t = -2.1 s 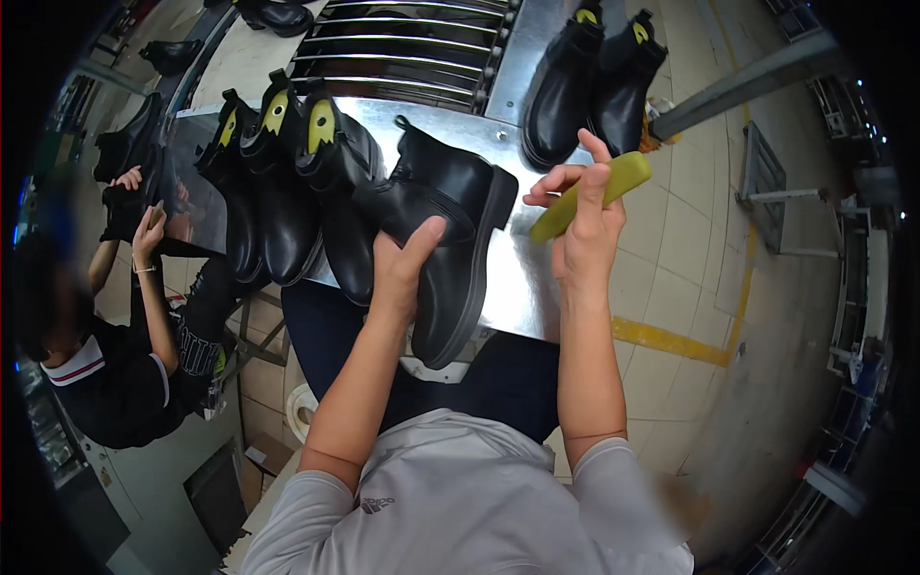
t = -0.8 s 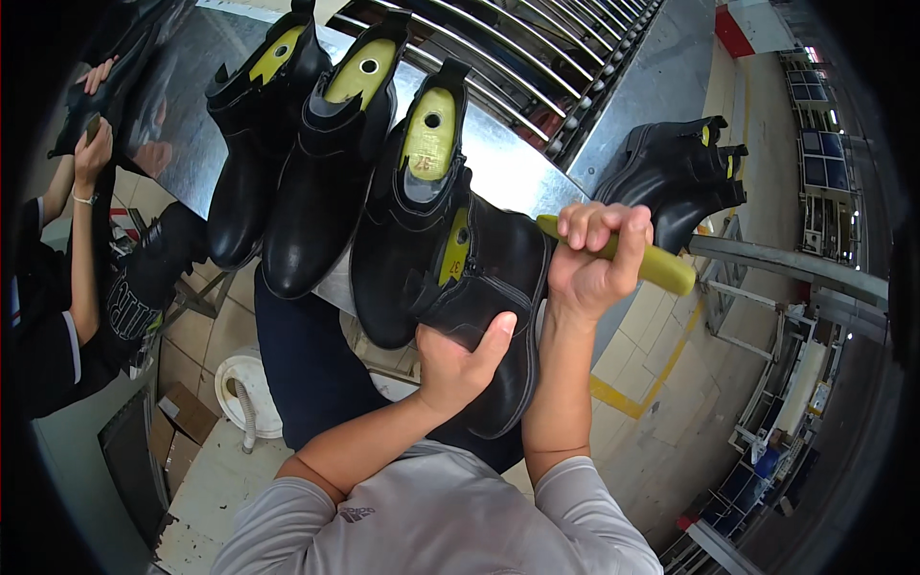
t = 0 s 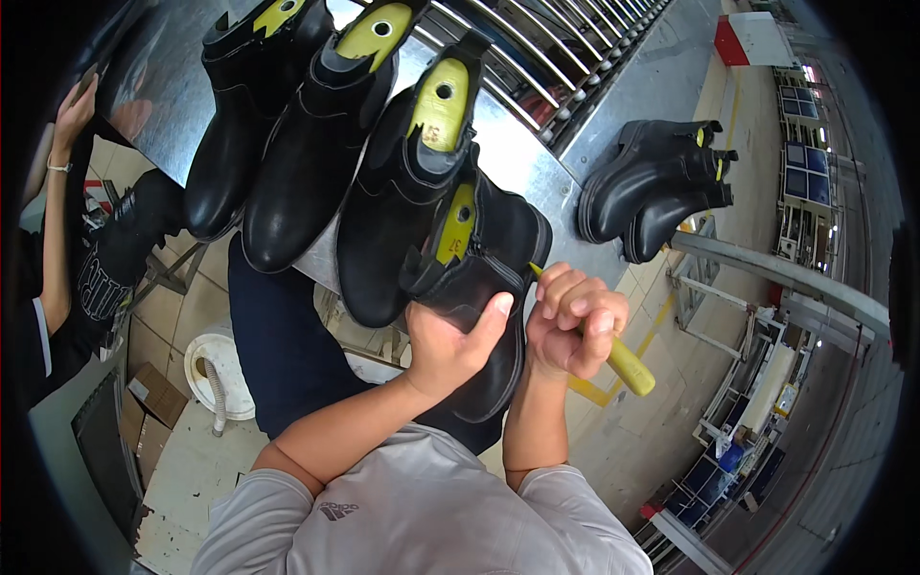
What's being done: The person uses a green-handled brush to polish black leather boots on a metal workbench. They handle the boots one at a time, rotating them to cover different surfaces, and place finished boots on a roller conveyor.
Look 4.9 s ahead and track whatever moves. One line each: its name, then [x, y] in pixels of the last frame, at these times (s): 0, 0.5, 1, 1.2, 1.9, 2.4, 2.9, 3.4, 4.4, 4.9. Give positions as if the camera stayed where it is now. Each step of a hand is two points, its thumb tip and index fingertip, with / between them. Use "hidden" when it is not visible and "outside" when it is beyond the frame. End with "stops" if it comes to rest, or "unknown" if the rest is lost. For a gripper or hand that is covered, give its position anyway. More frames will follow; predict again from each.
green-handled brush: [595, 333] [610, 298] [599, 205] [613, 174] [564, 361] [563, 385] [574, 361] [577, 360] [600, 354] [596, 314]
black leather ankle boot: [482, 285] [480, 279] [479, 279] [483, 274] [480, 277] [512, 279] [507, 264] [512, 279] [489, 270] [492, 270]
left hand: [505, 303]/[494, 283] [497, 286]/[484, 264] [502, 293]/[481, 263] [502, 283]/[481, 252] [499, 273]/[482, 247] [559, 289]/[515, 233] [543, 155]/[554, 154] [517, 179]/[537, 177] [472, 182]/[510, 159] [458, 188]/[502, 155]
right hand: [598, 316]/[582, 312] [645, 276]/[636, 249] [602, 166]/[608, 169] [609, 144]/[619, 151] [566, 331]/[561, 327] [574, 362]/[568, 349] [593, 340]/[585, 336] [587, 334]/[584, 335] [606, 331]/[607, 329] [596, 296]/[599, 292]

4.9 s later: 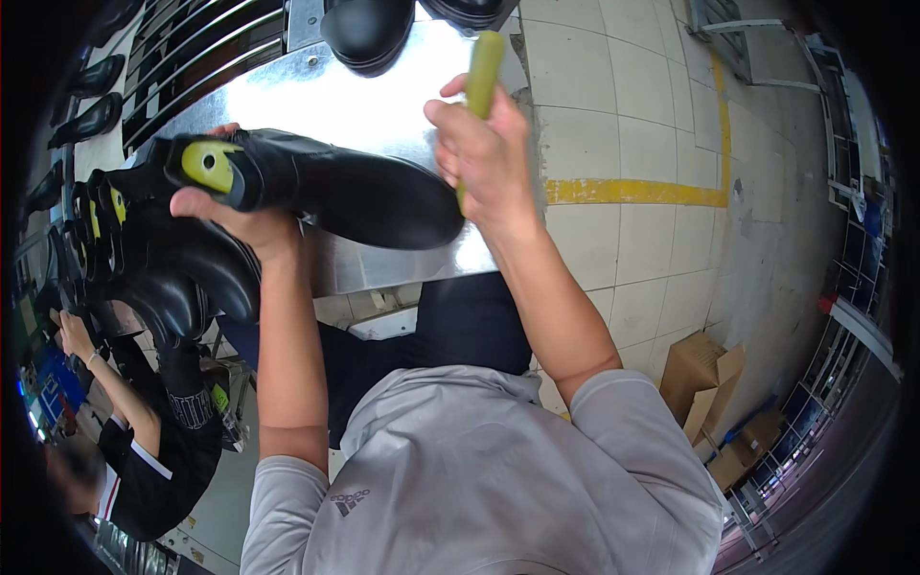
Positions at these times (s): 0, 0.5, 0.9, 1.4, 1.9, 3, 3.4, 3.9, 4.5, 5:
green-handled brush: [476, 118] [533, 137] [525, 143] [486, 107] [556, 178] [491, 74] [435, 53] [471, 119] [516, 121] [447, 114]
black leather ankle boot: [323, 187] [328, 189] [313, 179] [310, 181] [331, 186] [318, 281] [321, 257] [347, 264] [279, 459] [326, 391]
left hand: [170, 216]/[224, 124] [385, 249]/[358, 206] [426, 207]/[423, 168] [426, 202]/[421, 162] [320, 216]/[267, 204] [347, 334]/[272, 339] [343, 337]/[310, 309] [384, 338]/[336, 304] [303, 484]/[291, 461] [349, 393]/[353, 401]
right hand: [441, 102]/[456, 92] [502, 101]/[504, 90] [494, 111]/[498, 101] [440, 104]/[447, 90] [518, 154]/[516, 137] [437, 53]/[438, 49] [399, 9]/[391, 47] [444, 79]/[433, 110] [491, 62]/[487, 89] [395, 77]/[406, 90]

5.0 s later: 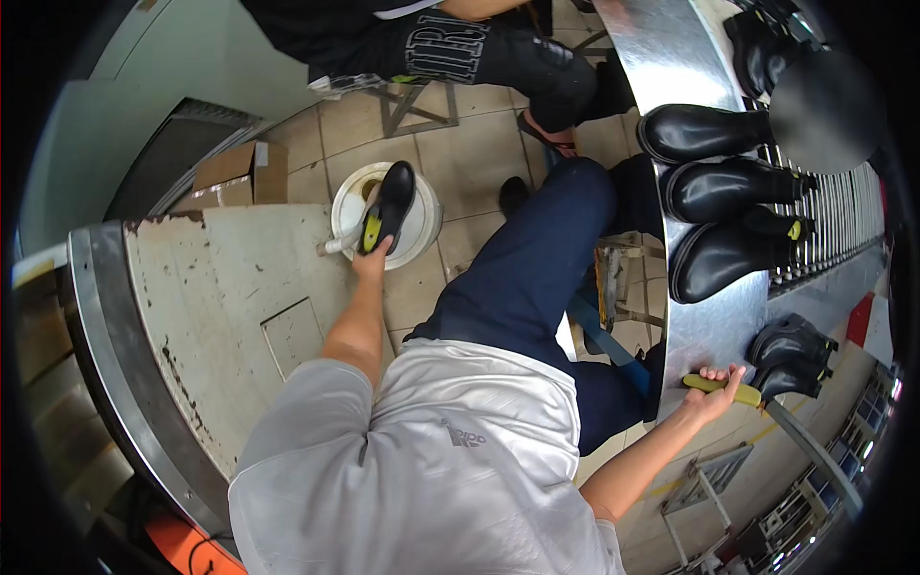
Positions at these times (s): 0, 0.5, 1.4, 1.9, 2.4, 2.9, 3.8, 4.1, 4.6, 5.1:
green-handled brush: [722, 388] [711, 383] [710, 388] [790, 347] [781, 346] [748, 397] [724, 379] [731, 365] [742, 371] [726, 425]
black leather ankle boot: [388, 208] [439, 217] stops
black leather ankle boot: [730, 253] [730, 253] [704, 302] [714, 310] [720, 310] [715, 315] [691, 310] [690, 306] [680, 348] [695, 367]
left hand: [385, 236]/[366, 236] [547, 196]/[548, 179] [717, 273]/[710, 275] [716, 298]/[711, 292] [721, 290]/[714, 294] [722, 289]/[716, 294] [672, 333]/[700, 282] [669, 324]/[700, 286] [671, 341]/[689, 338] [681, 361]/[700, 363]
right hand: [744, 369]/[732, 365] [731, 371]/[720, 359] [725, 380]/[714, 367] [803, 342]/[802, 329] [789, 321]/[781, 318] [754, 382]/[740, 380] [743, 372]/[731, 365] [748, 352]/[733, 353] [745, 363]/[735, 359] [744, 414]/[747, 390]

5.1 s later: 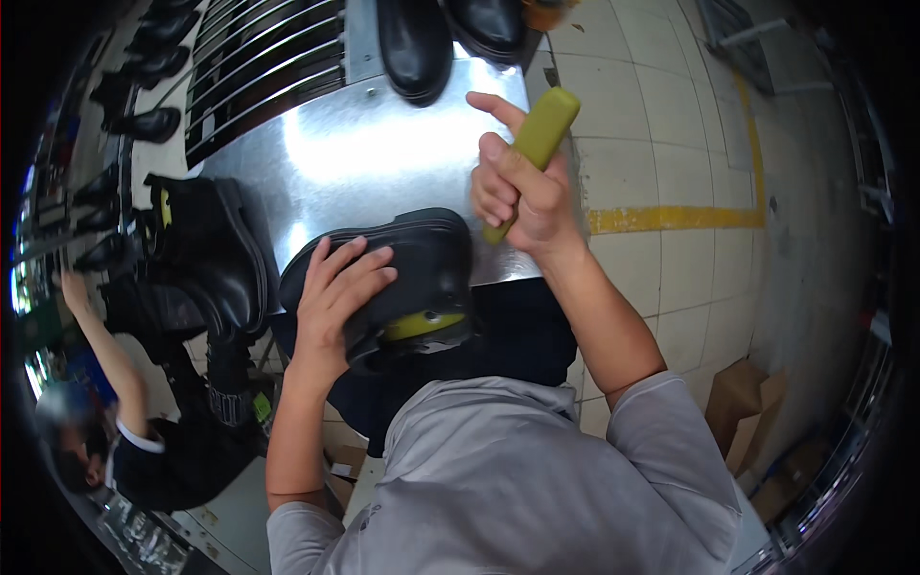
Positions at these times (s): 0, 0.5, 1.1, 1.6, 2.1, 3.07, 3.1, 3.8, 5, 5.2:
green-handled brush: [529, 161] [518, 165] [490, 172] [306, 187] [221, 245] [534, 188] [545, 189] [478, 148] [455, 132] [451, 125]
black leather ankle boot: [395, 280] [394, 277] [394, 294] [380, 290] [383, 294] [326, 239] [325, 237] [315, 233] [306, 245] [307, 247]
left hand: [384, 312]/[390, 272] [380, 314]/[383, 277] [399, 330]/[410, 301] [417, 330]/[432, 313] [422, 330]/[426, 317] [366, 243]/[285, 238] [374, 264]/[288, 255] [415, 234]/[341, 148] [411, 207]/[366, 154] [409, 207]/[364, 156]
right hand: [490, 137]/[463, 112] [492, 130]/[463, 127] [437, 168]/[430, 168] [272, 215]/[291, 207] [209, 271]/[222, 256] [507, 159]/[498, 142] [516, 155]/[506, 138] [479, 98]/[462, 97] [438, 95]/[443, 100] [430, 87]/[436, 92]

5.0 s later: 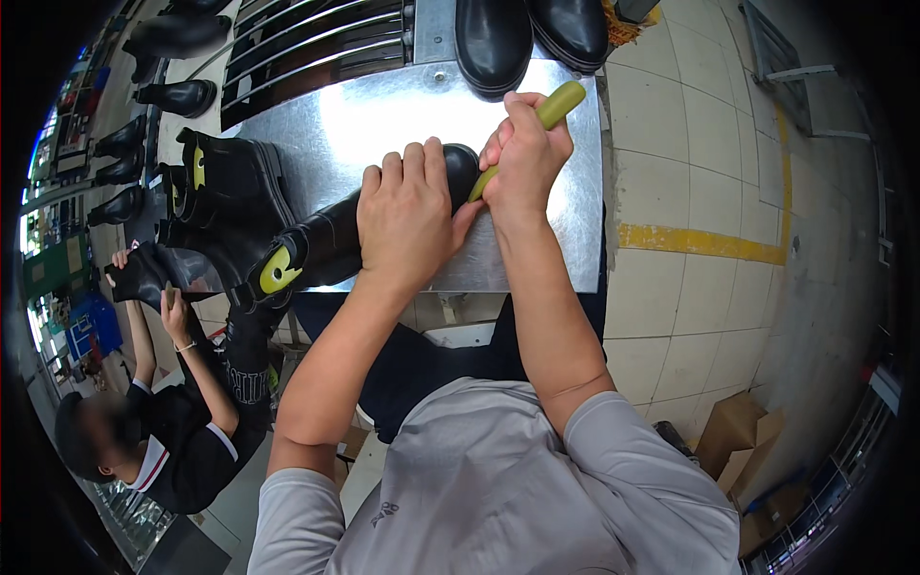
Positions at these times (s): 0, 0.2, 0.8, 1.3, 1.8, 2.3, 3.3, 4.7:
green-handled brush: [526, 138] [523, 130] [484, 116] [547, 153] [523, 140] [514, 190] [530, 128] [481, 103]
black leather ankle boot: [352, 230] [353, 232] [349, 234] [360, 229] [369, 240] [372, 247] [386, 257] [269, 552]
left hand: [469, 206]/[430, 145] [467, 205]/[428, 147] [463, 234]/[442, 171] [248, 293]/[186, 287] [341, 297]/[314, 266] [358, 302]/[333, 279] [348, 304]/[347, 276] [285, 558]/[285, 553]
right hand: [514, 97]/[518, 102] [507, 87]/[511, 93] [444, 93]/[450, 95] [549, 104]/[516, 107] [514, 95]/[485, 124] [536, 149]/[482, 172] [477, 92]/[499, 119] [437, 84]/[457, 91]

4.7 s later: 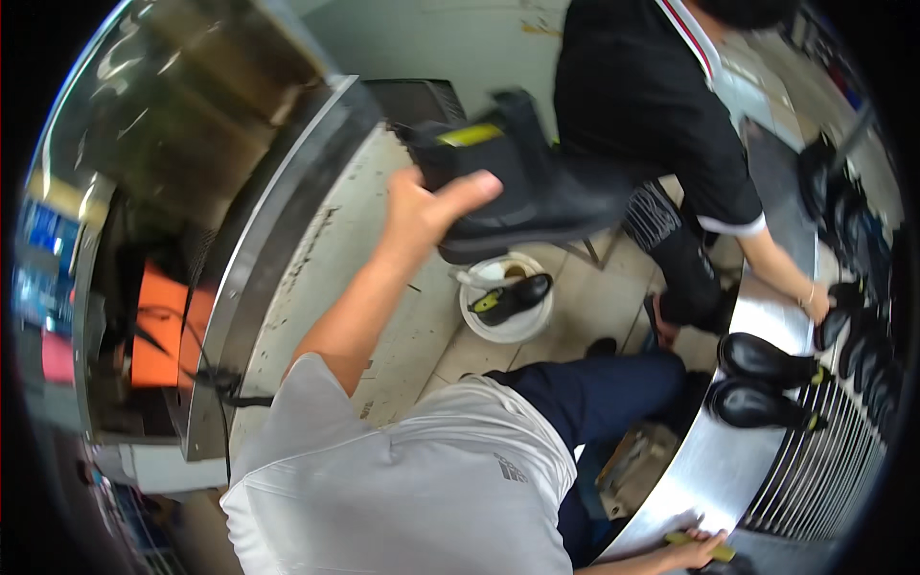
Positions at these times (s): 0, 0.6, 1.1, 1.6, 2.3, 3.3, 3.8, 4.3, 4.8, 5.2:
green-handled brush: [700, 545] [691, 546] [688, 549] [701, 531] [702, 534] [701, 536] [701, 536] [699, 540] [697, 542] outside
black leather ankle boot: [517, 187] [184, 168] hidden hidden hidden hidden hidden hidden hidden hidden
black leather ankle boot: [759, 405] [759, 405] [759, 405] [732, 436] [700, 465] [697, 467] [696, 471] [693, 472] [694, 482] [694, 493]
left hand: [475, 183]/[464, 164] [213, 159]/[187, 176] [733, 339]/[756, 311] [750, 432]/[749, 421] [724, 450]/[711, 452] [718, 455]/[710, 451] [716, 460]/[716, 452] [712, 464]/[711, 455] [709, 478]/[707, 471] [709, 490]/[705, 486]
right hand: [724, 530]/[713, 535] [715, 542]/[704, 538] [710, 537]/[710, 532] [726, 523]/[724, 516] [725, 527]/[721, 521] [723, 529]/[721, 521] [722, 528]/[720, 520] [721, 533]/[719, 524] [718, 536]/[716, 529] outside/[725, 574]

